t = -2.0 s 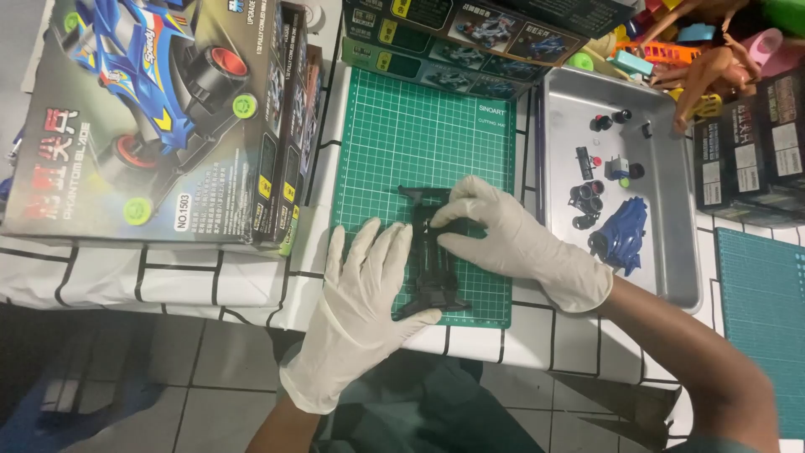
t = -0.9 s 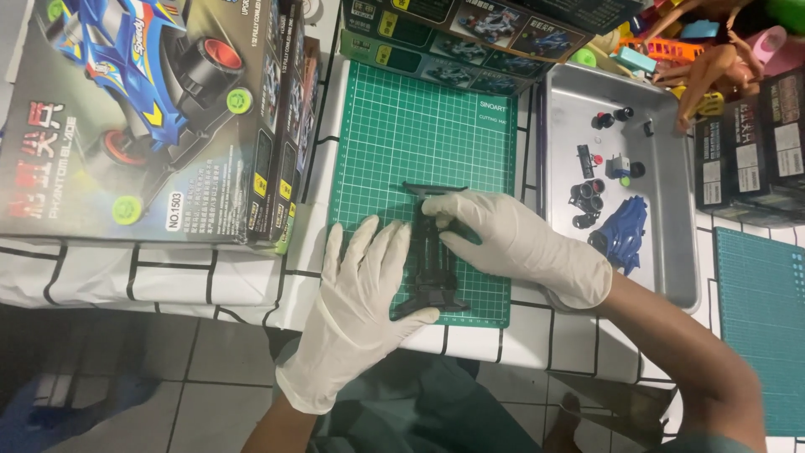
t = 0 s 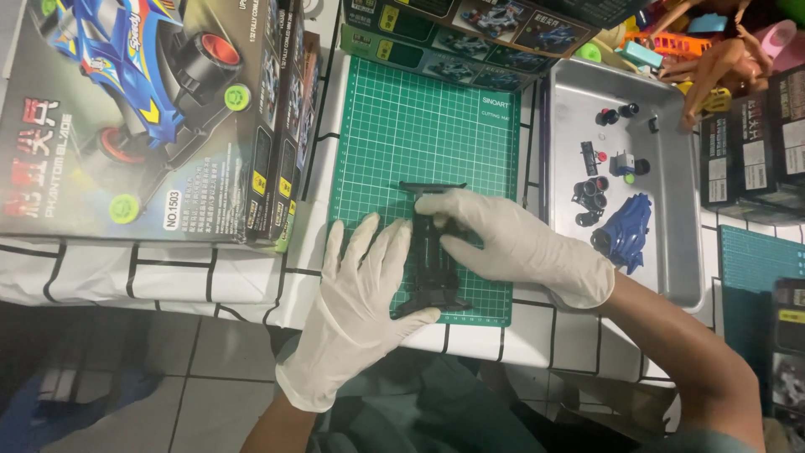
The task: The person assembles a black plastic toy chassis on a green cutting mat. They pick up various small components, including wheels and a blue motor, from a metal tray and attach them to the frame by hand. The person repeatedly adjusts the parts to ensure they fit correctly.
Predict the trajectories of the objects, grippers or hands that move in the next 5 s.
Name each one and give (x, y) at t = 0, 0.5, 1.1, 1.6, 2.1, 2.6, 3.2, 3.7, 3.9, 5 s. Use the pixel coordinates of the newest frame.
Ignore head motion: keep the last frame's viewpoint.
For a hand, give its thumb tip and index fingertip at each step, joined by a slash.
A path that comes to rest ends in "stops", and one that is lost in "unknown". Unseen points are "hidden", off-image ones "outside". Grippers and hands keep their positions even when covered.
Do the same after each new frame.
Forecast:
blue toy car body shell: (625, 232) (625, 232) (625, 232) (625, 232) (645, 250) (667, 267) (676, 270) (676, 270) (676, 270) (668, 230)
left hand: (441, 313)/(405, 225) (442, 311)/(406, 224) (441, 323)/(407, 228) (433, 321)/(406, 229) (433, 319)/(409, 230) (431, 321)/(406, 233) (429, 318)/(405, 236) (425, 316)/(405, 236) (428, 317)/(407, 236) (417, 310)/(398, 232)
right hand: (450, 237)/(421, 207) (449, 236)/(430, 207) (632, 128)/(611, 124) (637, 194)/(662, 186) (628, 210)/(636, 182) (626, 194)/(628, 179) (616, 181)/(620, 173) (625, 184)/(638, 170) (598, 225)/(611, 158) (646, 249)/(654, 219)

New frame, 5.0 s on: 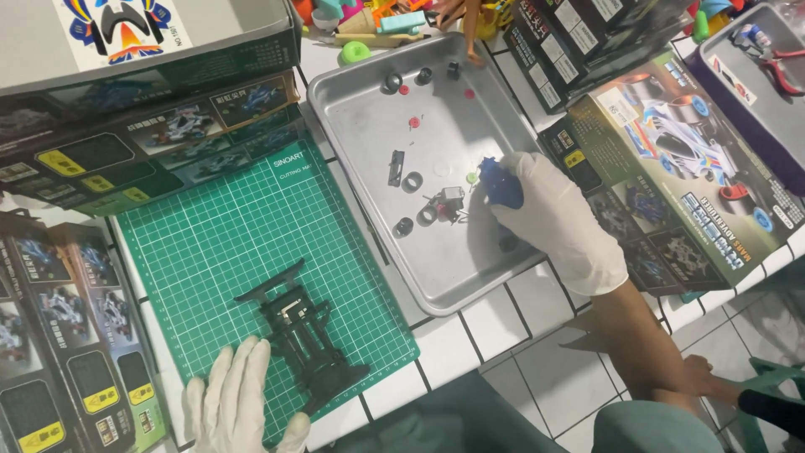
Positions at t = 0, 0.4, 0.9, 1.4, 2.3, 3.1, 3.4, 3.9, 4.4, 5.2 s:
small silver and blue motor: (453, 195) (453, 195) (453, 195) (453, 195) hidden (466, 184) (414, 162) (457, 186) (505, 213) (547, 216)
blue toy car body shell: (501, 184) (503, 179) (488, 166) (526, 119) (490, 184) stops
black wheel with axle and red gear: (434, 214) (434, 214) (434, 214) (434, 214) (434, 214) (432, 216) (376, 187) stops
left hand: (308, 414)/(261, 343) (306, 413)/(260, 344) (302, 417)/(260, 344) (302, 420)/(262, 345) (298, 420)/(262, 347) (298, 418)/(259, 345) (296, 420)/(258, 347) (293, 428)/(259, 352) (299, 429)/(257, 354) (311, 416)/(258, 355)
right hand: (502, 204)/(498, 168) (496, 201)/(501, 158) (489, 200)/(498, 133) (514, 152)/(531, 111) (492, 203)/(474, 201) (458, 208)/(444, 193) (410, 179)/(411, 155) (472, 139)/(467, 118) (507, 222)/(505, 187) (544, 214)/(550, 200)

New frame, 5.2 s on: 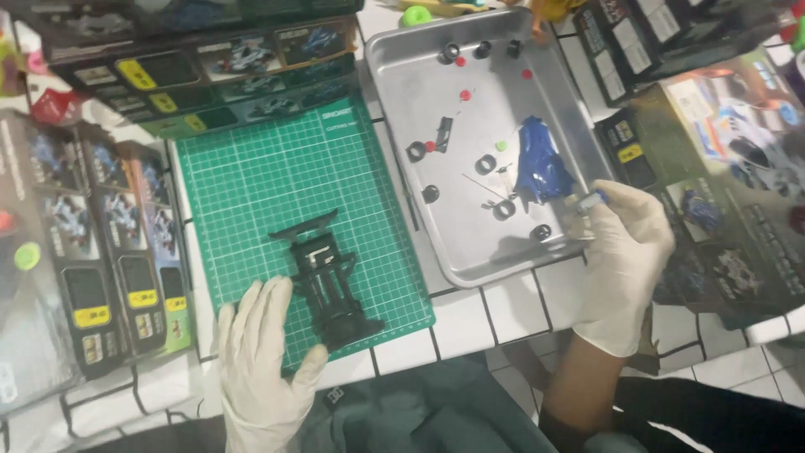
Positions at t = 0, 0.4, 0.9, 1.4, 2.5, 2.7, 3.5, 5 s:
small silver and blue motor: (591, 201) (469, 215) (428, 168) (346, 202) (327, 251) (318, 254) (327, 250) (327, 250)
blue toy car body shell: (541, 161) (541, 161) (541, 161) (541, 161) (541, 161) (541, 161) (541, 161) (593, 102)
left hand: (323, 351)/(283, 287) (344, 362)/(285, 289) (334, 366)/(286, 289) (326, 366)/(283, 288) (343, 343)/(300, 287) (343, 340)/(299, 292) (356, 353)/(305, 289) (350, 341)/(298, 279)
right hand: (588, 198)/(598, 185) (457, 237)/(458, 197) (429, 165)/(420, 134) (357, 196)/(338, 198) (351, 245)/(330, 247) (333, 260)/(321, 252) (378, 263)/(389, 249) (590, 146)/(631, 130)

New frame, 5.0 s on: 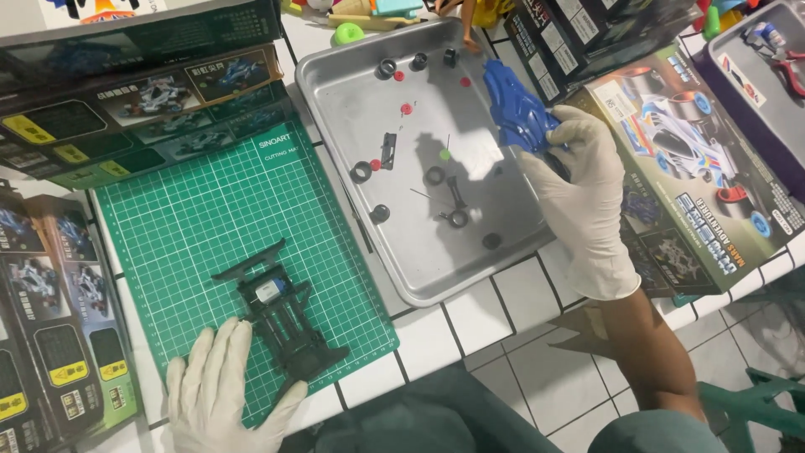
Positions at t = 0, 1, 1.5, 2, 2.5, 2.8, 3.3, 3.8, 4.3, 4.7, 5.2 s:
black plastic toy chassis: (280, 315) (280, 315) (280, 315) (280, 315) (280, 315) (280, 315) (285, 309) (300, 307) stops
blue toy car body shell: (518, 111) (450, 101) stops
small bent metal clip: hidden hidden hidden (439, 196) (388, 251) (356, 285) (302, 343) (301, 336) (303, 338) hidden hidden
left hand: (306, 380)/(243, 323) (302, 381)/(248, 326) (301, 383)/(246, 333) (299, 384)/(245, 332) (300, 385)/(245, 333) (291, 373)/(231, 333) (287, 363)/(278, 359) (309, 348)/(298, 349) (315, 351)/(299, 348) (320, 343)/(316, 340) (310, 338)/(304, 343)
right hand: (519, 156)/(553, 139) (494, 174)/(484, 154) (495, 182)/(482, 177) (455, 213)/(445, 210) (411, 218)/(413, 196) (339, 294)/(326, 282) (310, 344)/(299, 335) (306, 342)/(297, 328) (313, 342)/(292, 338) (331, 327)/(318, 330) (331, 332)/(307, 339)

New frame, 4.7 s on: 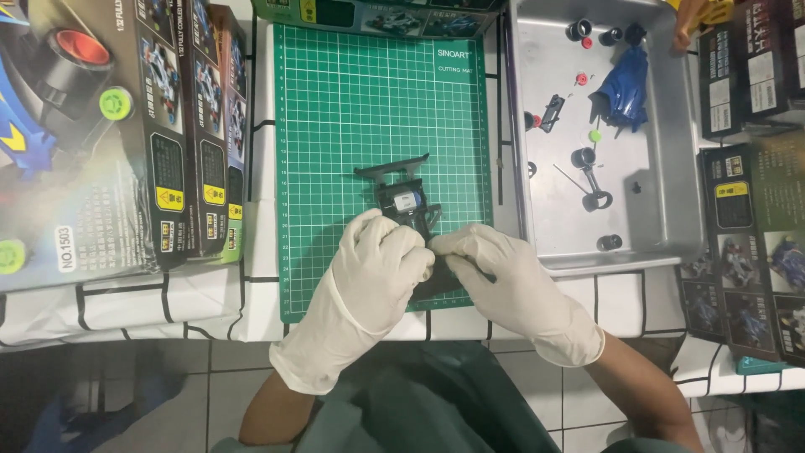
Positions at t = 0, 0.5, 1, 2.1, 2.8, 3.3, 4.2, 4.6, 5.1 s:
left hand: (426, 269)/(421, 264) (422, 260)/(409, 262) (423, 270)/(410, 266) (421, 288)/(410, 261) (418, 288)/(409, 270) (418, 285)/(413, 265) (418, 317)/(378, 230) (416, 311)/(379, 234) (416, 306)/(379, 264)
right hand: (450, 258)/(438, 255) (450, 262)/(428, 259) (442, 271)/(428, 264) (465, 268)/(432, 264) (654, 186)/(641, 168) (646, 194)/(631, 180) (415, 268)/(401, 257) (419, 271)/(405, 263) (426, 268)/(419, 271)

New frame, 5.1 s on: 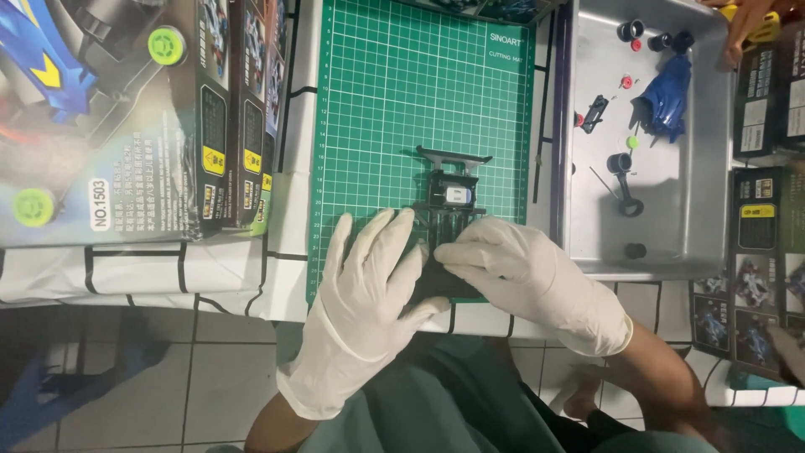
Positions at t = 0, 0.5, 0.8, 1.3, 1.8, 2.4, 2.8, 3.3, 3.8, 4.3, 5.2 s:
black plastic toy chassis: (449, 224) (449, 224) (451, 224) (456, 233) (460, 236) (452, 238) (469, 238) (470, 248) (461, 249) stops
small silver and blue motor: (459, 195) (459, 195) (461, 195) (462, 209) (471, 215) (459, 211) (480, 215) (483, 229) (470, 228) (471, 231) (470, 239)
small bent metal clip: hidden hidden hidden (458, 274) (463, 271) (463, 276) (472, 276) (471, 280) (470, 284) (470, 288) hidden
left hand: (448, 298)/(414, 252) (449, 293)/(416, 256) (449, 295)/(423, 256) (457, 312)/(422, 270) (455, 308)/(427, 274) (457, 311)/(430, 278) (447, 301)/(438, 276) (452, 308)/(440, 284) (450, 316)/(433, 280) (447, 312)/(422, 302) (446, 307)/(418, 303)
right hand: (453, 260)/(443, 261) (448, 262)/(447, 254) (448, 275)/(441, 259) (479, 260)/(512, 184) (458, 279)/(471, 204) (451, 284)/(456, 241) (456, 286)/(461, 244) (443, 295)/(431, 285) (452, 299)/(460, 310) (455, 305)/(457, 296) (468, 286)/(477, 249)

